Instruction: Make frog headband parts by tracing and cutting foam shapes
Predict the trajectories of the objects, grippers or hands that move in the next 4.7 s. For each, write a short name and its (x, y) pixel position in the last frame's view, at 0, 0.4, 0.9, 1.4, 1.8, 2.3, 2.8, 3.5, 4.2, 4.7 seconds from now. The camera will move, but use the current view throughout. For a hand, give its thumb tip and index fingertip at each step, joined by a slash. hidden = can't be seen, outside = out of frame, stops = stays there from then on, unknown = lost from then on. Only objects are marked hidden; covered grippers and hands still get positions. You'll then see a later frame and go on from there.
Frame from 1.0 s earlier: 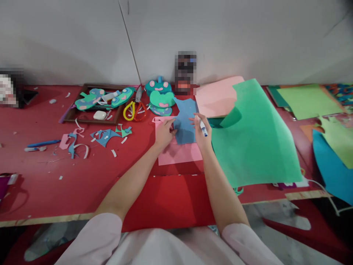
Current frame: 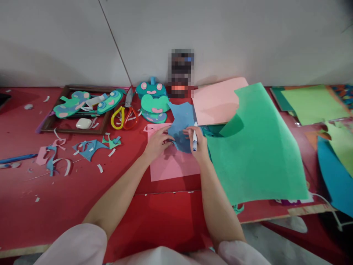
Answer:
white marker pen: (195, 138) (197, 142) (191, 143) (193, 142) (187, 142) (189, 143) (189, 144) (192, 143) (200, 142) (196, 143)
left hand: (170, 142)/(174, 141) (172, 140)/(174, 140) (175, 146)/(174, 145) (174, 146)/(175, 144) (175, 144)/(176, 136) (175, 142)/(175, 127) (180, 148)/(181, 134) (183, 146)/(183, 134) (184, 148)/(184, 135) (184, 150)/(182, 132)
right hand: (189, 132)/(186, 129) (184, 146)/(187, 140) (186, 145)/(187, 144) (184, 144)/(189, 142) (181, 143)/(183, 143) (190, 147)/(187, 143) (189, 147)/(186, 144) (192, 146)/(189, 143) (192, 140)/(197, 141) (190, 145)/(192, 144)

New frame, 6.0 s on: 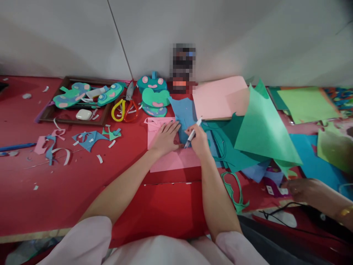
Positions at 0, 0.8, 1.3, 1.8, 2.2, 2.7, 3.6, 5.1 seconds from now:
left hand: (182, 143)/(180, 125) (183, 144)/(181, 125) (182, 144)/(184, 129) (183, 144)/(186, 130) (183, 144)/(185, 130) (183, 143)/(184, 129) stops
right hand: (190, 131)/(190, 133) (188, 130)/(194, 131) (187, 132)/(190, 133) (188, 133)/(190, 133) (189, 133)/(190, 133) (189, 133)/(189, 133) (190, 133)/(187, 132) (191, 134)/(184, 130)

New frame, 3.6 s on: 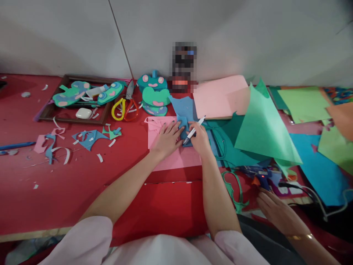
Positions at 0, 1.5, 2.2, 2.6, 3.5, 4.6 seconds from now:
right hand: (190, 132)/(187, 131) (191, 133)/(184, 129) (192, 135)/(182, 129) (190, 135)/(183, 131) (185, 136)/(182, 130) (243, 192)/(235, 184)

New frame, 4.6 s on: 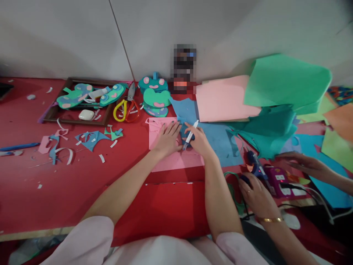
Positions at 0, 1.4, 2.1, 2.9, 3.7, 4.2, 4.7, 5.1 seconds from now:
white marker pen: (191, 135) (201, 137) (207, 133) (204, 134) (206, 133) (200, 134) (197, 135) (197, 134)
right hand: (245, 193)/(236, 185) (195, 129)/(193, 130) (199, 125)/(190, 130) (199, 126)/(196, 123) (199, 127)/(199, 124) (190, 130)/(193, 128) (189, 131)/(190, 129) (190, 131)/(191, 130)

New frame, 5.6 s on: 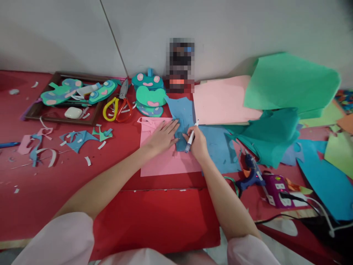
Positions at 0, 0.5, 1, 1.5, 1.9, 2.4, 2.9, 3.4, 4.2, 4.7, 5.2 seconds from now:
white marker pen: (192, 137) (192, 136) (192, 137) (192, 137) (192, 137) (208, 139) (204, 136) (199, 139) stops
left hand: (178, 138)/(179, 125) (179, 135)/(180, 123) (179, 147)/(181, 128) (179, 148)/(180, 128) (180, 150)/(182, 130) (179, 151)/(182, 130) (177, 144)/(181, 130) (179, 147)/(180, 127) stops
right hand: (185, 134)/(188, 135) (186, 134)/(187, 135) (185, 134)/(187, 135) (185, 134)/(187, 135) (184, 134)/(186, 134) (202, 129)/(190, 132) (191, 128)/(186, 137) (187, 131)/(189, 138) stops

